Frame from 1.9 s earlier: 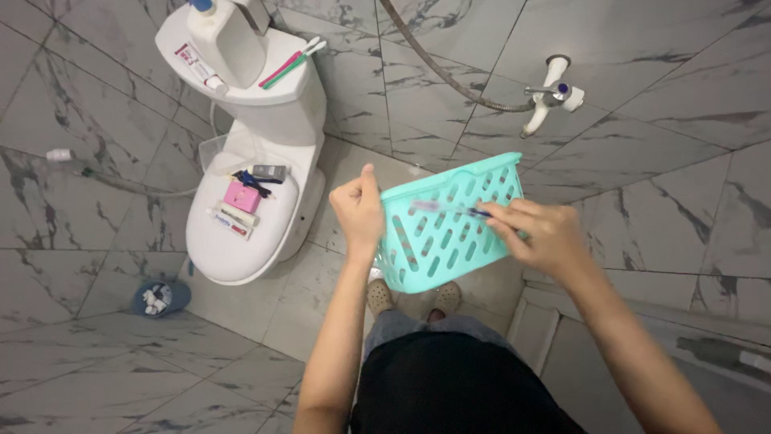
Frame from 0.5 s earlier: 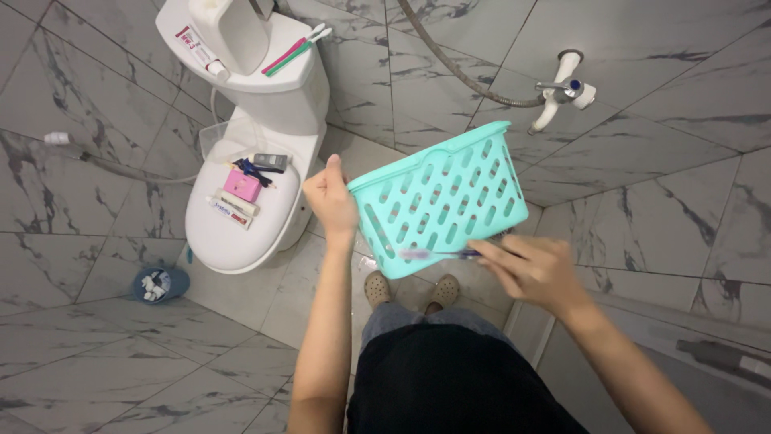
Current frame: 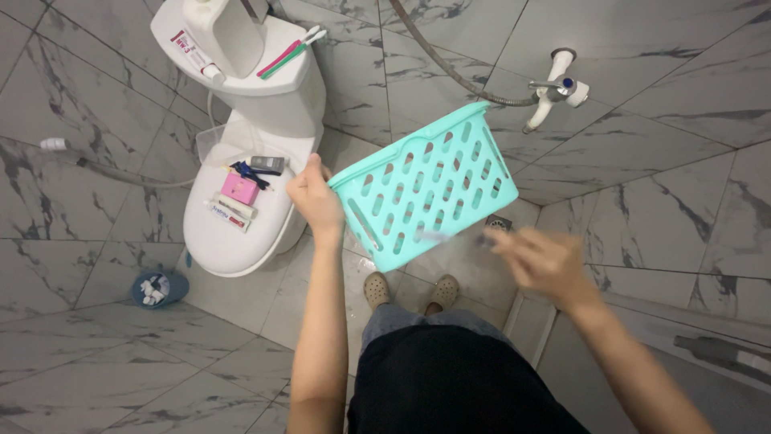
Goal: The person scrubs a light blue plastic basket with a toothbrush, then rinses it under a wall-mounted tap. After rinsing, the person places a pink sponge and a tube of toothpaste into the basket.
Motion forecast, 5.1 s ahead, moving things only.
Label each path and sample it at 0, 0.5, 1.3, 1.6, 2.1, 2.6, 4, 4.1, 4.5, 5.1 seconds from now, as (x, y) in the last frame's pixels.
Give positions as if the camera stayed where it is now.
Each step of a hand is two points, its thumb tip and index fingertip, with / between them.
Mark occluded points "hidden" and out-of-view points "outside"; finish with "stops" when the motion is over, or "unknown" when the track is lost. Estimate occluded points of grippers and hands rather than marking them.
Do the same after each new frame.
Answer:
light blue plastic basket: (425, 187) (411, 182) (384, 171) (377, 168) (396, 191) (403, 191) (404, 201) (403, 200) (412, 213) (427, 224)
toothbrush with dark purple handle: (470, 240) (488, 208) (466, 217) (445, 221) (499, 192) (479, 228) (507, 168) (499, 175) (500, 181) (462, 201)
left hand: (312, 155)/(328, 188) (297, 161)/(313, 190) (265, 171)/(285, 196) (262, 171)/(283, 197) (283, 163)/(296, 189) (294, 150)/(307, 181) (301, 154)/(307, 186) (300, 153)/(305, 185) (313, 156)/(314, 188) (337, 158)/(332, 190)
right hand: (497, 242)/(481, 240) (504, 221)/(500, 207) (483, 230)/(477, 219) (466, 239)/(463, 224) (523, 206)/(519, 188) (506, 240)/(498, 222) (528, 189)/(528, 169) (518, 193)/(518, 175) (524, 193)/(522, 175) (487, 210)/(490, 197)

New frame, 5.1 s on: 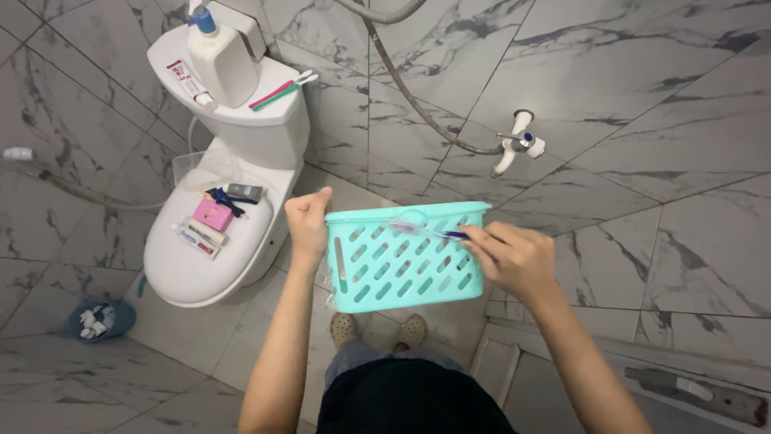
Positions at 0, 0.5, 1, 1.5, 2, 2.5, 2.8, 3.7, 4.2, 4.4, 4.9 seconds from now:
light blue plastic basket: (406, 257) (401, 249) (392, 238) (387, 241) (383, 243) (373, 238) (377, 242) (399, 211) (397, 210) (392, 204) (398, 229)
toothbrush with dark purple handle: (440, 234) (458, 230) (448, 259) (486, 212) (505, 215) (495, 237) (484, 230) (492, 198) (445, 217) (461, 198) (492, 128)
left hand: (325, 191)/(318, 220) (317, 186)/(308, 217) (302, 184)/(301, 215) (294, 184)/(295, 213) (290, 188)/(292, 214) (274, 192)/(281, 215) (282, 194)/(285, 217) (289, 191)/(316, 195) (311, 205)/(329, 207) (305, 205)/(325, 209) (305, 213)/(336, 213)
right hand: (461, 243)/(464, 232) (479, 243)/(479, 231) (475, 268)/(473, 255) (509, 227)/(512, 216) (523, 229)/(527, 217) (510, 250)/(511, 234) (500, 244)/(502, 229) (511, 222)/(511, 205) (466, 235)/(468, 220) (476, 220)/(479, 207) (483, 167)/(485, 165)

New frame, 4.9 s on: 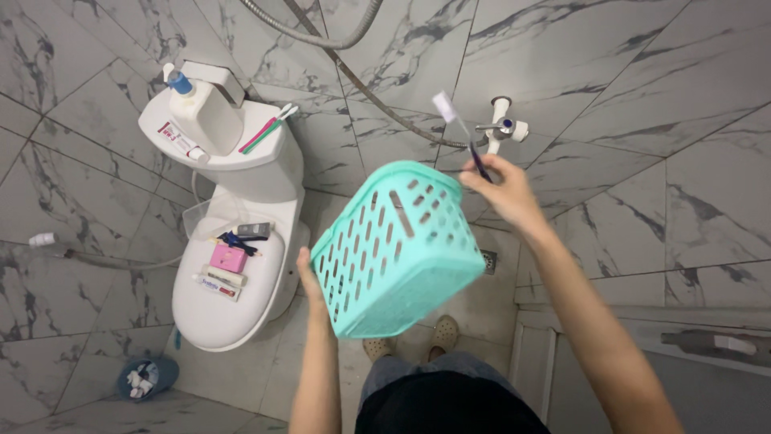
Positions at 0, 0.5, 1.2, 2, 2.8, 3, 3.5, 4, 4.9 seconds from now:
light blue plastic basket: (395, 251) (386, 269) (277, 299) (286, 305) (299, 305) (283, 297) (267, 290) (298, 280) (355, 231)
toothbrush with dark purple handle: (466, 139) (395, 165) (338, 300) (326, 309) (322, 270) (344, 311) (343, 278) (422, 215) (438, 178)
left hand: (304, 250)/(335, 244) (310, 256)/(329, 252) (185, 308)/(209, 332) (204, 302)/(219, 331) (220, 296)/(232, 326) (194, 303)/(219, 327) (178, 323)/(206, 310) (204, 318)/(220, 301) (309, 267)/(282, 239)
right hand: (465, 178)/(467, 174) (401, 214)/(403, 202) (367, 292)/(347, 287) (347, 302)/(333, 305) (348, 270)/(335, 261) (371, 307)/(355, 304) (363, 288)/(353, 280) (411, 228)/(411, 236) (419, 225)/(418, 183)

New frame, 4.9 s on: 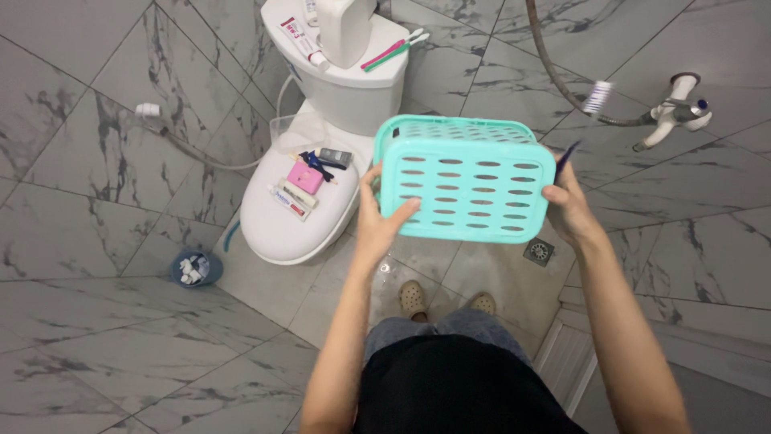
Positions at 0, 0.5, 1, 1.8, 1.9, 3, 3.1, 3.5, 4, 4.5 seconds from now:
light blue plastic basket: (465, 180) (490, 219) (493, 232) (454, 198) (431, 187) (436, 204) (434, 202) (438, 208) stops
toothbrush with dark purple handle: (575, 145) (586, 160) (605, 151) (577, 91) (550, 120) (455, 212) (461, 190) (464, 182) (464, 191) (448, 218)
left hand: (414, 205)/(386, 169) (435, 245)/(427, 220) (427, 225)/(390, 185) (372, 240)/(381, 183) (357, 234)/(362, 186) (362, 207)/(366, 196) stops
right hand: (542, 190)/(539, 146) (585, 198)/(553, 188) (585, 214)/(576, 182) (566, 111)/(559, 118) (555, 136)/(557, 147) (472, 223)/(453, 216) (488, 209)/(464, 197) (483, 208)/(466, 191) (486, 209)/(469, 198) (483, 218)/(466, 207)

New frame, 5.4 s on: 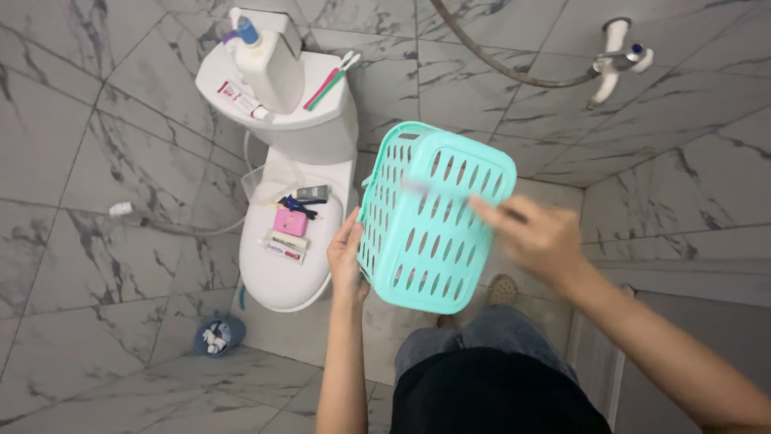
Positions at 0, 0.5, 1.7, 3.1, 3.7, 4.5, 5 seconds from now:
light blue plastic basket: (436, 217) (488, 192) (579, 170) (558, 157) stops
toothbrush with dark purple handle: (461, 200) (531, 201) (650, 198) (651, 239) (637, 222) (643, 212) (635, 236)
left hand: (359, 225)/(361, 210) (408, 197)/(413, 183) (498, 177)/(499, 162) (486, 178)/(490, 164) stops
right hand: (488, 220)/(464, 209) (566, 221)/(541, 208) (701, 212)/(667, 204) (700, 238)/(668, 237) (692, 233)/(659, 227) (698, 227)/(668, 220) (681, 239)/(659, 237)

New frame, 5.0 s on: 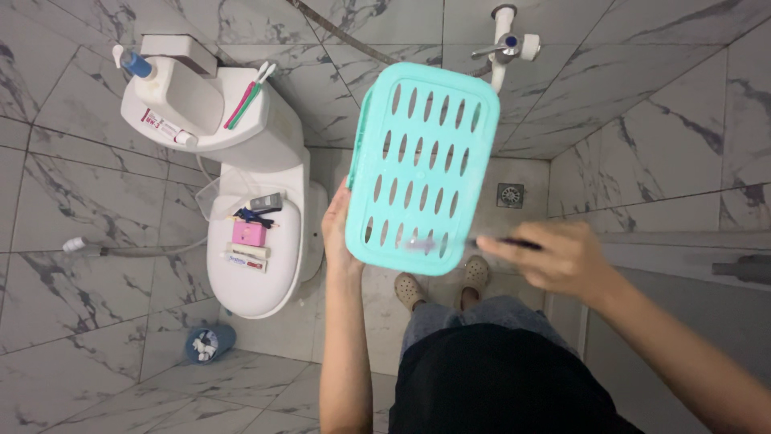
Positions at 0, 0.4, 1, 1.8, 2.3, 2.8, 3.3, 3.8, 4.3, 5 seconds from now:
light blue plastic basket: (422, 169) (419, 168) (447, 182) (454, 191) (467, 197) (470, 193) (469, 192) (456, 187) (456, 188) (460, 197)
toothbrush with dark purple handle: (471, 242) (481, 259) (542, 210) (576, 208) (593, 184) (574, 177) (566, 173) (537, 170) (519, 180) (504, 195)
left hand: (347, 191)/(356, 174) (345, 190)/(355, 173) (368, 192)/(377, 174) (390, 194)/(397, 176) (394, 196)/(399, 178) (397, 196)/(401, 180) (395, 196)/(401, 180) (386, 198)/(391, 184) stops
right hand: (517, 241)/(484, 243) (527, 247)/(499, 254) (580, 215)/(552, 214) (609, 216)/(595, 208) (633, 202)/(602, 197) (615, 199)/(585, 191) (613, 198)/(581, 187) (577, 192)/(548, 180) (563, 197)/(531, 187) (553, 205)/(520, 199)

